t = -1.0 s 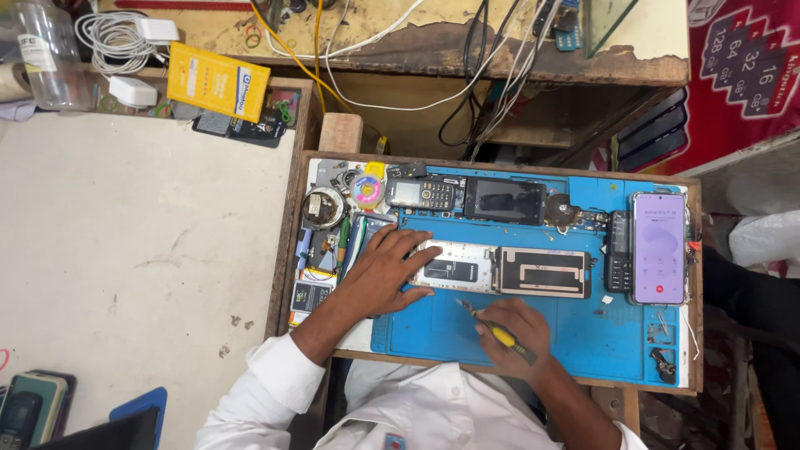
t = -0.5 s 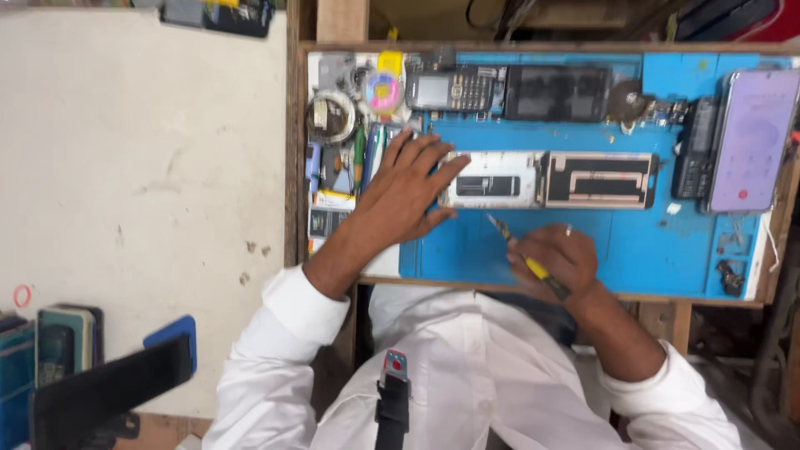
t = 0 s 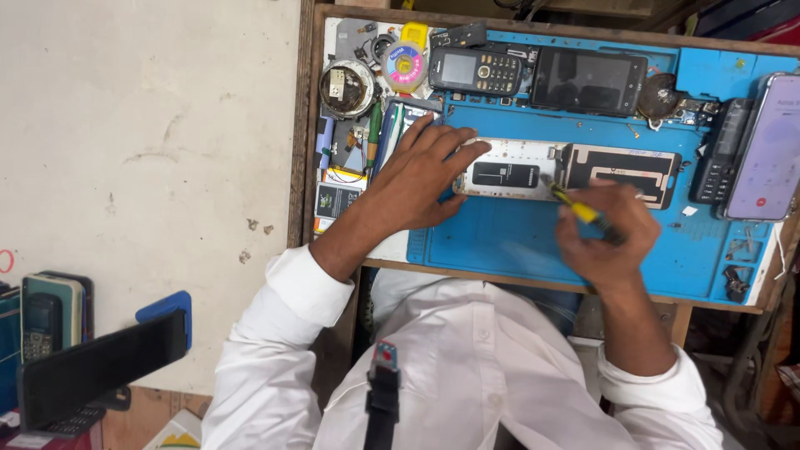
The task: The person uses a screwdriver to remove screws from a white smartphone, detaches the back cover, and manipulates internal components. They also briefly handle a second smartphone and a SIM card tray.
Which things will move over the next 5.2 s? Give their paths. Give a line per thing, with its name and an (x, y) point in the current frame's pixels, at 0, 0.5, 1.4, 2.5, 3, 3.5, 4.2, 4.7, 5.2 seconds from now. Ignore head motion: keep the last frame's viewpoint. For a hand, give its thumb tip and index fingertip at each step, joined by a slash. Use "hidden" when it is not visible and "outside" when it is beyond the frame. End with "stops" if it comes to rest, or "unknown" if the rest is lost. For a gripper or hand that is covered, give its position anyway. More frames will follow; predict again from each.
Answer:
yellow and black handled screwdriver tool: (582, 212) (551, 236) (577, 212) (559, 221) (565, 223) (565, 221) (497, 255) stops
left hand: (460, 204)/(483, 150) (462, 208)/(487, 145) (475, 216)/(486, 142) (467, 216)/(487, 142) (461, 216)/(462, 183) (458, 212)/(455, 197) (456, 213)/(470, 164) stops
right hand: (568, 206)/(577, 196) (536, 224)/(548, 217) (555, 206)/(616, 212) (534, 233)/(588, 236) (542, 226)/(597, 235) (541, 219)/(595, 228) (480, 240)/(483, 227) (475, 234)/(478, 220) (474, 236)/(478, 221)

